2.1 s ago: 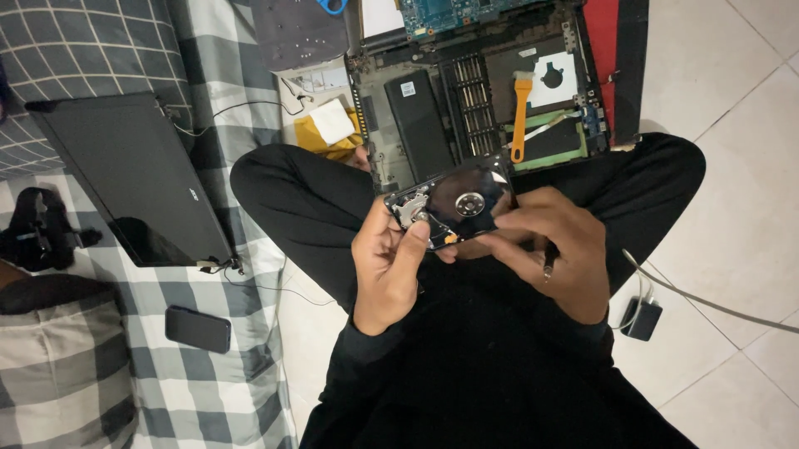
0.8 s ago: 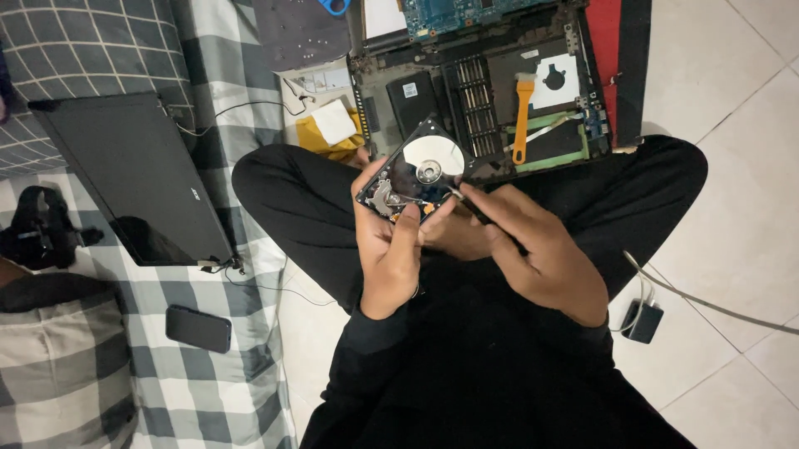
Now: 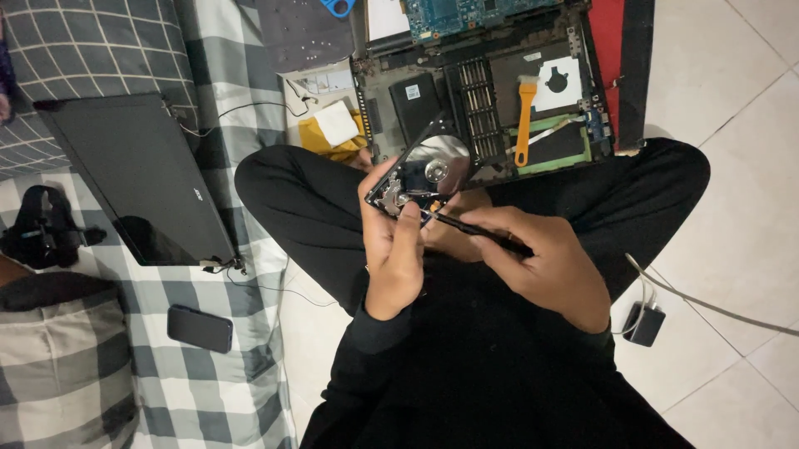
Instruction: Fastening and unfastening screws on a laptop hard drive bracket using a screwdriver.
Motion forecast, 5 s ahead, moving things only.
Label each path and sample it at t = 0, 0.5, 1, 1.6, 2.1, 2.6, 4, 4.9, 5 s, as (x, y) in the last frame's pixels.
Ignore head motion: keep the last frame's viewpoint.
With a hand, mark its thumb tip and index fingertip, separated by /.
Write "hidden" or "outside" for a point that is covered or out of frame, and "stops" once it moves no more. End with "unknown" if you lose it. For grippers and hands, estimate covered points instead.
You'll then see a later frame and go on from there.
open laptop hard drive: (422, 175) (417, 176) (410, 175) (410, 175) (413, 175) (418, 178) (419, 203) (413, 196) (411, 196)
black precision screwdriver: (482, 233) (501, 220) (490, 231) (492, 233) (495, 234) (500, 228) (490, 222) (494, 226) (496, 228)
small metal screwdriver bit: (422, 210) (448, 197) (426, 205) (433, 209) (434, 209) (442, 201) (442, 190) stops
left hand: (401, 202)/(388, 162) (401, 201)/(385, 163) (401, 198)/(379, 162) (409, 203)/(380, 169) (409, 203)/(382, 164) (411, 203)/(386, 162) (433, 191)/(430, 176) (422, 195)/(416, 196) (421, 198)/(413, 197)
right hand: (475, 242)/(463, 213) (490, 222)/(480, 200) (491, 236)/(468, 212) (486, 241)/(467, 216) (492, 245)/(472, 219) (497, 240)/(483, 211) (489, 220)/(471, 208) (488, 227)/(475, 204) (488, 230)/(474, 206)

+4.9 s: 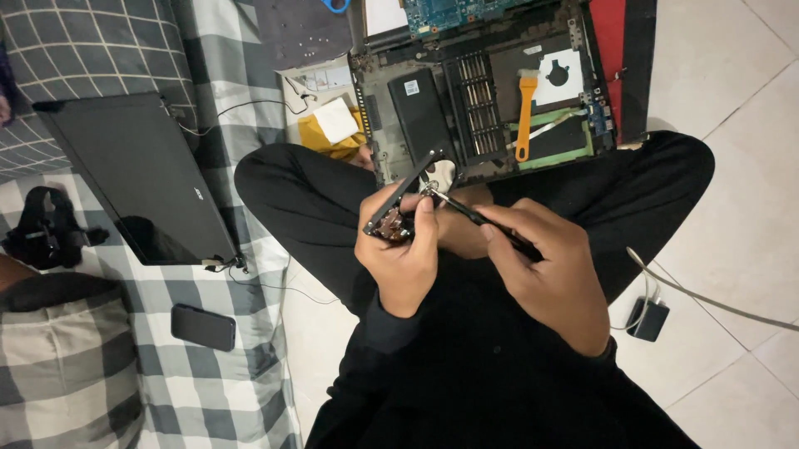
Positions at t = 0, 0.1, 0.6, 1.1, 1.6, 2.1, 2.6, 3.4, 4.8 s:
open laptop hard drive: (411, 197) (410, 197) (409, 198) (415, 207) (418, 211) (426, 221) (424, 237) (320, 220) hidden
black precision screwdriver: (493, 227) (494, 228) (494, 232) (492, 235) (489, 235) (540, 211) (523, 243) (472, 222) (399, 263)
small metal screwdriver bit: (436, 191) (436, 191) (433, 197) (434, 197) (435, 198) (523, 181) (490, 221) (443, 202) hidden
left hand: (421, 196)/(414, 197) (420, 199)/(411, 198) (422, 201)/(411, 199) (422, 203)/(416, 191) (427, 200)/(423, 190) (439, 232)/(386, 172) (438, 244)/(386, 193) (323, 230)/(295, 210) (403, 253)/(416, 255)
right hand: (487, 228)/(473, 205) (487, 231)/(472, 207) (487, 234)/(470, 211) (487, 235)/(473, 214) (478, 236)/(474, 215) (542, 224)/(546, 209) (515, 248)/(512, 226) (471, 227)/(467, 215) (494, 197)/(507, 176)

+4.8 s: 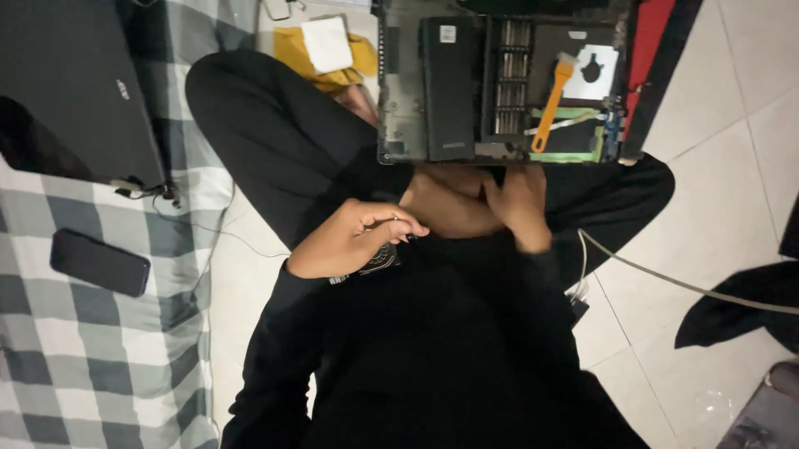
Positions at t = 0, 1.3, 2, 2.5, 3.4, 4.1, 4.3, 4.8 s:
open laptop hard drive: hidden (509, 209) (582, 132) (587, 61) (587, 61) (587, 61) (587, 61) hidden
black precision screwdriver: (406, 234) (384, 198) (460, 168) (515, 147) (525, 160) hidden hidden hidden
small metal screwdriver bit: hidden (345, 160) (462, 151) (541, 145) (549, 159) (530, 129) (525, 121) (513, 103)
left hand: (413, 224)/(427, 229) (337, 144)/(362, 144) (503, 169)/(520, 168) (536, 147)/(533, 150) (545, 162)/(544, 165) (531, 171)/(530, 167) (529, 180)/(530, 177) (522, 166)/(525, 163)
right hand: (486, 177)/(504, 159) (508, 216)/(518, 221) (531, 170)/(556, 146) (545, 165)/(550, 155) (558, 180)/(551, 153) (549, 99)/(554, 98) (524, 94)/(527, 99) (513, 99)/(519, 97)

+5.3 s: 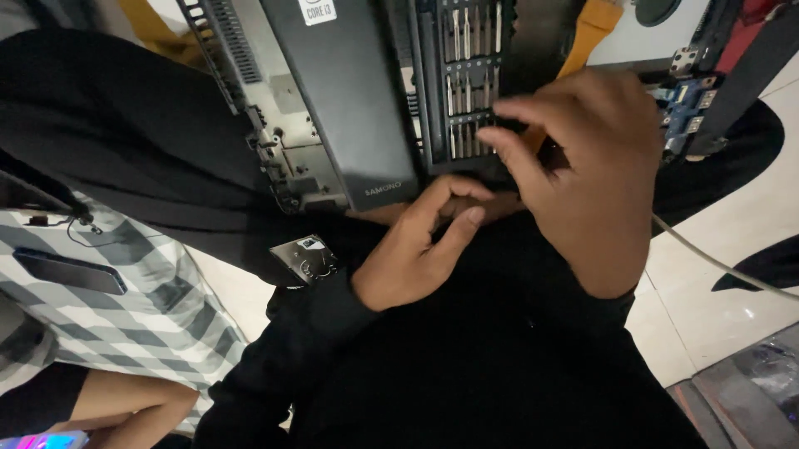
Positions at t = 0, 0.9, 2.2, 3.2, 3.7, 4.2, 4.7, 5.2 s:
left hand: (478, 214)/(491, 197) (474, 218)/(487, 200) (471, 218)/(486, 197) (473, 219)/(488, 187) (470, 222)/(486, 173) stops
right hand: (475, 122)/(503, 110) (484, 87)/(483, 75) (494, 134)/(491, 130) (483, 149)/(488, 130) (514, 148)/(492, 132) (504, 144)/(487, 138) (502, 136)/(497, 129) (496, 119)/(488, 121)

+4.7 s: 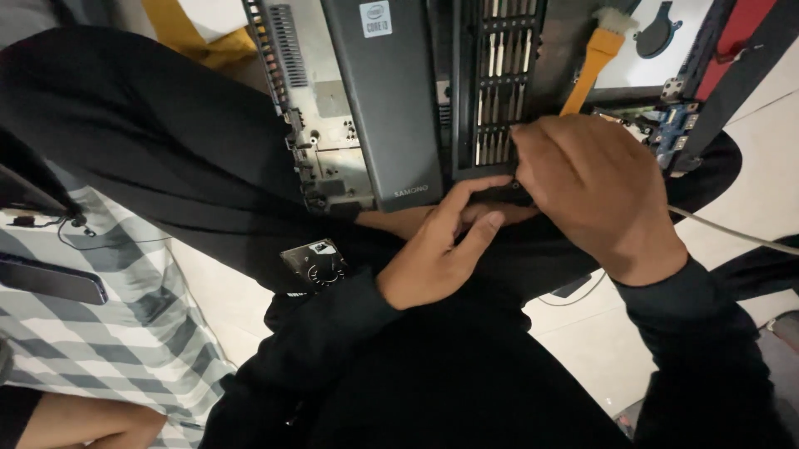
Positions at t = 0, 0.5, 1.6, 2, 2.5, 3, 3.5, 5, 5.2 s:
left hand: (498, 218)/(508, 180) (500, 216)/(512, 178) (501, 216)/(508, 181) (501, 218)/(509, 178) (503, 217)/(513, 181) (503, 219)/(519, 188) (499, 222)/(516, 203) (496, 219)/(516, 219) (495, 217)/(515, 217)
right hand: (528, 140)/(525, 134) (525, 124)/(520, 125) (503, 130)/(521, 120) (495, 134)/(511, 116) (528, 274)/(510, 235) outside (719, 351)/(706, 274) (513, 122)/(508, 97) (506, 112)/(506, 96)

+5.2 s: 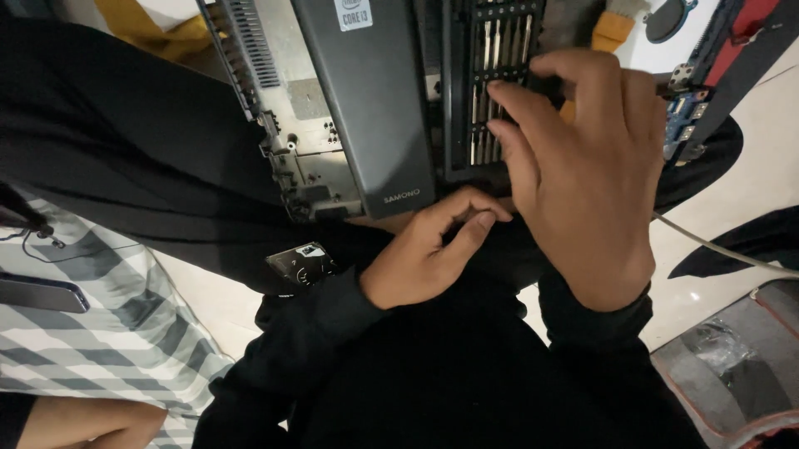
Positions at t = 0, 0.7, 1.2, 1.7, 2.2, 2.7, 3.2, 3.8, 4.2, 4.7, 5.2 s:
black precision screwdriver: hidden (453, 239) (482, 239) (506, 231) (501, 230) (502, 231) (501, 231) (499, 233) (498, 234) (509, 274) (503, 345)
small metal screwdriver bit: hidden hidden hidden (617, 189) (607, 181) (607, 180) (606, 179) (601, 181) (601, 178) (587, 254) (573, 332)
left hand: (490, 217)/(509, 215) (483, 231)/(508, 228) (517, 230)/(530, 230) (547, 219)/(561, 208) (539, 219)/(550, 205) (540, 220)/(551, 204) (536, 220)/(552, 205) (534, 221)/(553, 204) (535, 225)/(551, 204) (531, 269)/(558, 265) (564, 358)/(567, 348)
right hand: (500, 106)/(499, 88) (493, 102)/(505, 84) outside/(798, 169) (639, 186)/(627, 179) (625, 182)/(617, 177) (621, 182)/(617, 177) (620, 180)/(618, 176) (618, 179)/(614, 175) (616, 180)/(612, 176) (662, 256)/(639, 239) (577, 316)/(569, 310)

